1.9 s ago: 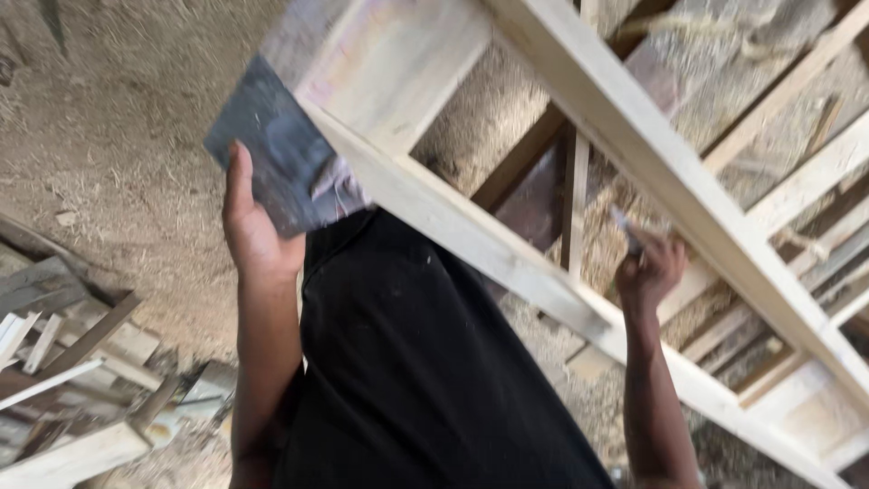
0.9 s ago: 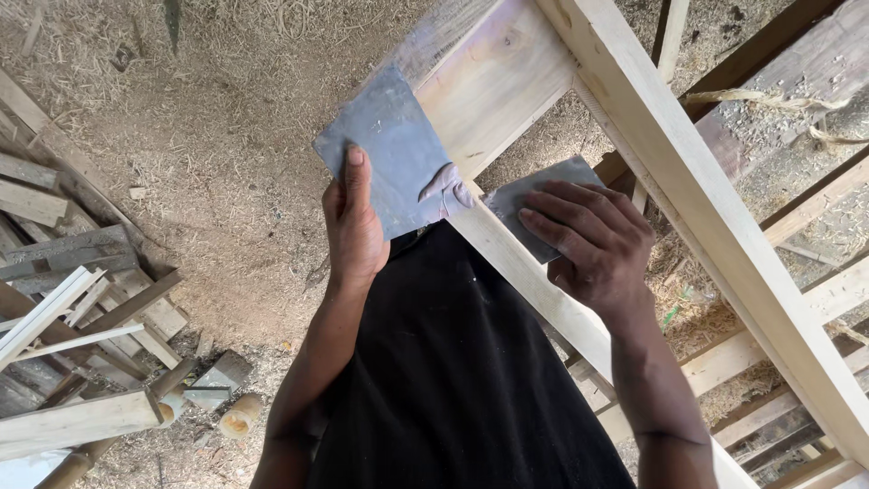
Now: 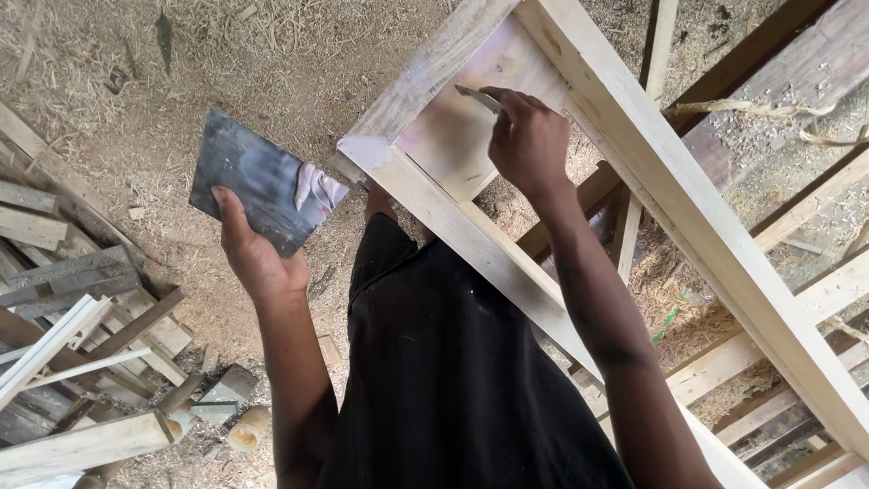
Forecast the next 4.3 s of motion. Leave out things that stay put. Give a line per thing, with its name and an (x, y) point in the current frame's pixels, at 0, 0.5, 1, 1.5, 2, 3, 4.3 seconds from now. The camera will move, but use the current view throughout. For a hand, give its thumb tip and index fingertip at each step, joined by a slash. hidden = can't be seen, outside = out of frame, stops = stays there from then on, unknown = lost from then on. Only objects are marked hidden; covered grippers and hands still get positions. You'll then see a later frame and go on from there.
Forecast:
large metal plate with pink putty: (263, 182) (279, 192) (288, 190) (293, 183) (285, 190) (320, 173) (287, 196)
small metal scraper: (485, 99) (477, 93) (448, 112) (430, 135) (466, 135) (484, 205) (443, 127)
left hand: (218, 196)/(232, 167) (237, 203)/(255, 181) (245, 198)/(265, 176) (251, 192)/(266, 173) (243, 202)/(259, 177) (271, 197)/(306, 169) (241, 213)/(264, 187)
right hand: (508, 114)/(487, 94) (498, 105)/(481, 83) (459, 141)/(442, 107) (445, 159)/(421, 131) (477, 150)/(460, 128) (484, 256)/(468, 217) (461, 141)/(438, 123)

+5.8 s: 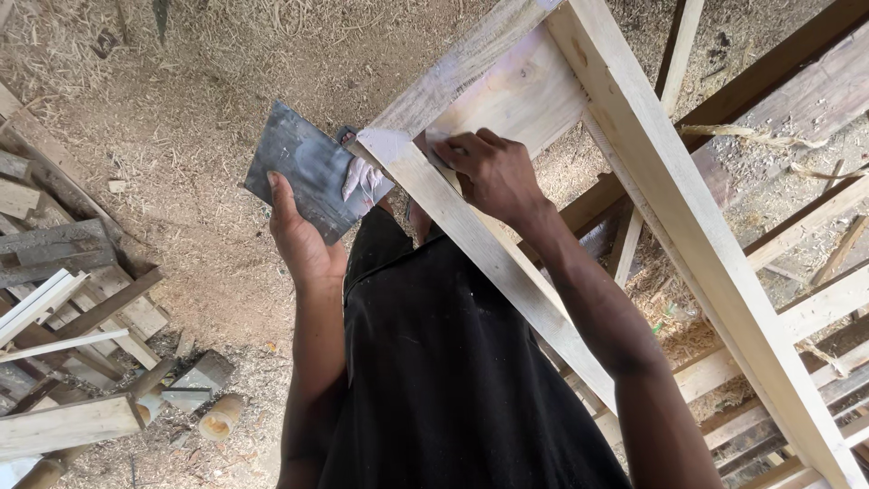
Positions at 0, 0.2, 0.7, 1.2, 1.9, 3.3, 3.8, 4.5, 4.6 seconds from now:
large metal plate with pink putty: (315, 171) (308, 176) (312, 192) (313, 189) (306, 190) (359, 159) (315, 149) (285, 209) (286, 202)
small metal scraper: (447, 153) (471, 135) (486, 103) (491, 106) (462, 124) (501, 182) (505, 179) (471, 144) (479, 156)
left hand: (270, 180)/(290, 158) (263, 187)/(284, 162) (272, 202)/(284, 180) (274, 199)/(287, 177) (269, 200)/(280, 179) (327, 168)/(334, 149) (278, 172)/(284, 156) (247, 225)/(254, 202) (249, 220)/(257, 194)
right hand: (462, 164)/(439, 149) (501, 135)/(472, 139) (485, 135)/(463, 125) (492, 133)/(471, 133) (456, 147)/(436, 142) (510, 205)/(475, 204) (522, 188)/(485, 196) (476, 177)/(444, 175) (481, 186)/(451, 185)

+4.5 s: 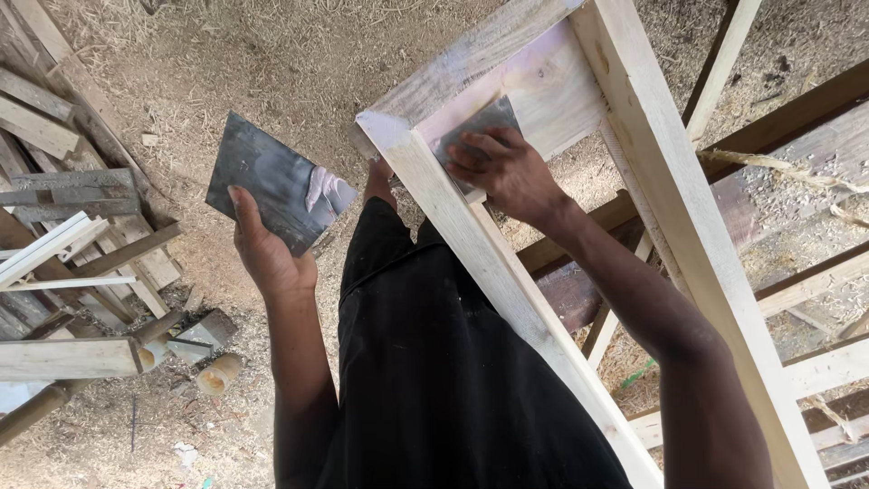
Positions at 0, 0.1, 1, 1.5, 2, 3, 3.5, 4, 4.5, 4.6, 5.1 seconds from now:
large metal plate with pink putty: (277, 182) (279, 175) (353, 175) (321, 153) (269, 179) (286, 177) (291, 166) (295, 154) (300, 148) (301, 147) (304, 159)
small metal scraper: (478, 141) (485, 154) (473, 203) (482, 217) (481, 134) (511, 155) (594, 48) (582, 44) (536, 75) (520, 83) (458, 121)
left hand: (233, 192)/(250, 170) (235, 188)/(254, 164) (320, 189)/(343, 230) (283, 179)/(324, 182) (226, 204)/(238, 169) (243, 194)/(259, 164) (246, 179)/(270, 153) (252, 166)/(281, 146) (255, 156)/(284, 137) (258, 156)/(286, 138) (261, 168)/(287, 149)
right hand: (479, 176)/(446, 169) (483, 186)/(452, 181) (499, 224)/(447, 219) (500, 220)/(454, 233) (486, 146)/(448, 149) (550, 159)/(500, 156) (605, 75)/(608, 56) (596, 57)/(581, 37) (549, 90)/(530, 65) (535, 99)/(517, 72) (469, 144)/(457, 107)

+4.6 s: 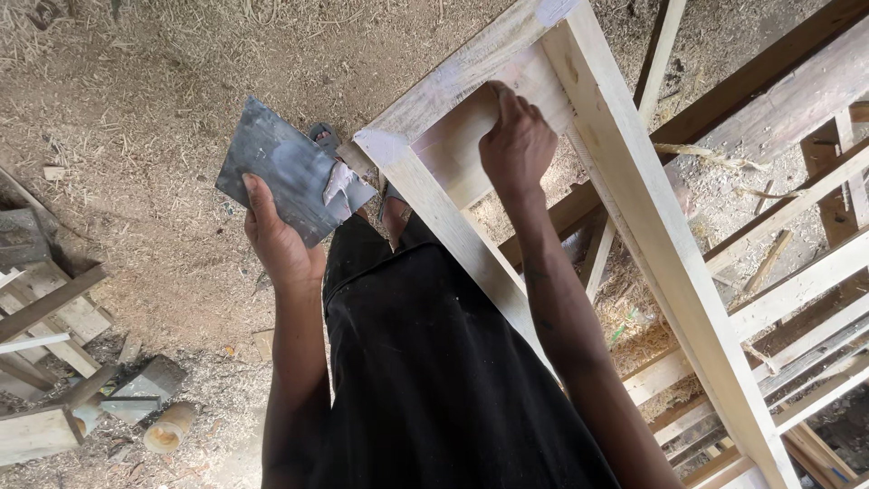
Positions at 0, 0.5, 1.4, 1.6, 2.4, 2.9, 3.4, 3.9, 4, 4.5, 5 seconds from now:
large metal plate with pink putty: (289, 170) (292, 182) (295, 185) (294, 184) (292, 185) (373, 180) (382, 179) (410, 151) (384, 144) (232, 198) (261, 182)
small metal scraper: (497, 95) (443, 133) (423, 155) (425, 160) (490, 154) (501, 230) (586, 206) (569, 211) (554, 227) (451, 133) (453, 139)
left hand: (248, 183)/(268, 161) (251, 195)/(270, 173) (257, 195)/(262, 169) (254, 196)/(262, 170) (259, 197)/(257, 167) (331, 193)/(352, 157) (342, 204)/(372, 216) (374, 177)/(390, 217) (346, 176)/(370, 184) (193, 233)/(193, 189) (219, 207)/(222, 172)
right hand: (512, 109)/(493, 84) (455, 154)/(440, 120) (439, 170)/(419, 142) (433, 172)/(414, 145) (489, 158)/(484, 144) (509, 255)/(504, 242) (568, 229)/(561, 220) (553, 234)/(542, 233) (559, 233)/(537, 239) (463, 142)/(435, 148) (459, 153)/(432, 157)

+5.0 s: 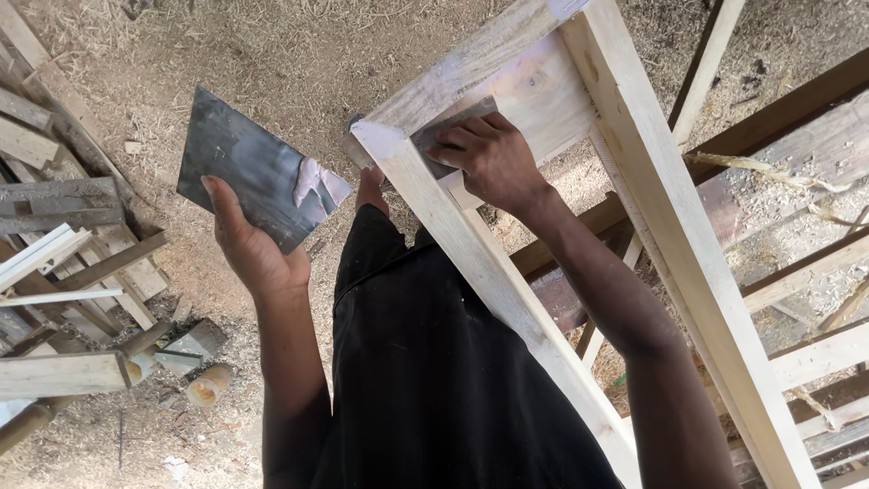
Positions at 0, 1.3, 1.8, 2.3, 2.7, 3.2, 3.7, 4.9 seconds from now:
large metal plate with pink putty: (255, 168) (277, 171) (277, 179) (278, 188) (299, 177) (297, 175) (298, 179) (309, 185)
small metal scraper: (456, 136) (495, 197) (515, 177) (449, 137) (434, 144) (429, 152) (450, 172) (508, 224)
left hand: (207, 190)/(224, 157) (232, 189)/(245, 157) (231, 198)/(246, 166) (232, 201)/(251, 171) (252, 187)/(271, 160) (251, 187)/(270, 160) (251, 191)/(269, 165) (268, 194)/(281, 166)
right hand: (462, 151)/(433, 154) (496, 226)/(474, 219) (514, 194)/(493, 192) (474, 136)/(445, 134) (461, 154)/(429, 142) (470, 154)/(427, 151) (478, 157)/(444, 170) (545, 218)/(502, 221)

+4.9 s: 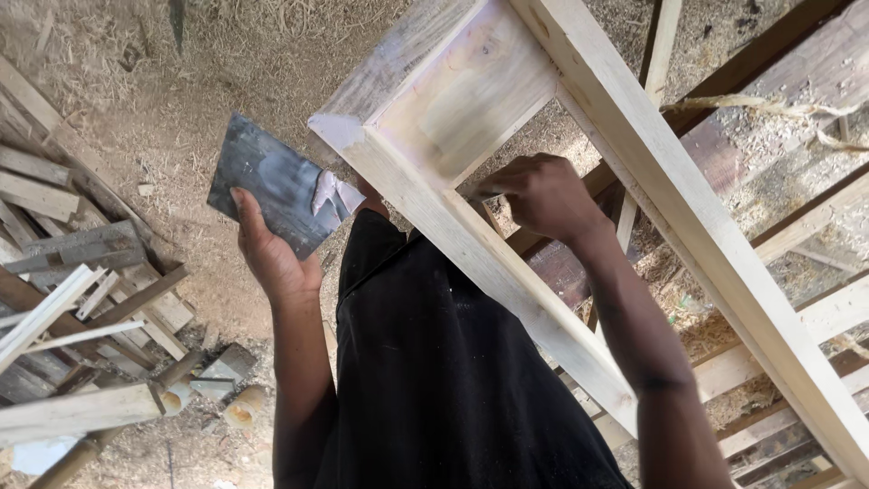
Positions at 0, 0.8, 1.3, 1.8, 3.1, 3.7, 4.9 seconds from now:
large metal plate with pink putty: (280, 183) (289, 179) (281, 171) (287, 178) (338, 155) (214, 22) outside
small metal scraper: (486, 194) (458, 194) (463, 185) (459, 179) (432, 220) (366, 207) (535, 63)
left hand: (236, 194)/(252, 170) (246, 187)/(261, 165) (241, 181)/(254, 160) (242, 187)/(259, 166) (307, 159)/(335, 197) (136, 31)/(180, 16) outside
right hand: (523, 182)/(479, 192) (482, 198)/(449, 193) (485, 171)/(451, 188) (488, 176)/(448, 183) (424, 261)/(413, 226) (399, 216)/(371, 194) (555, 45)/(574, 39)

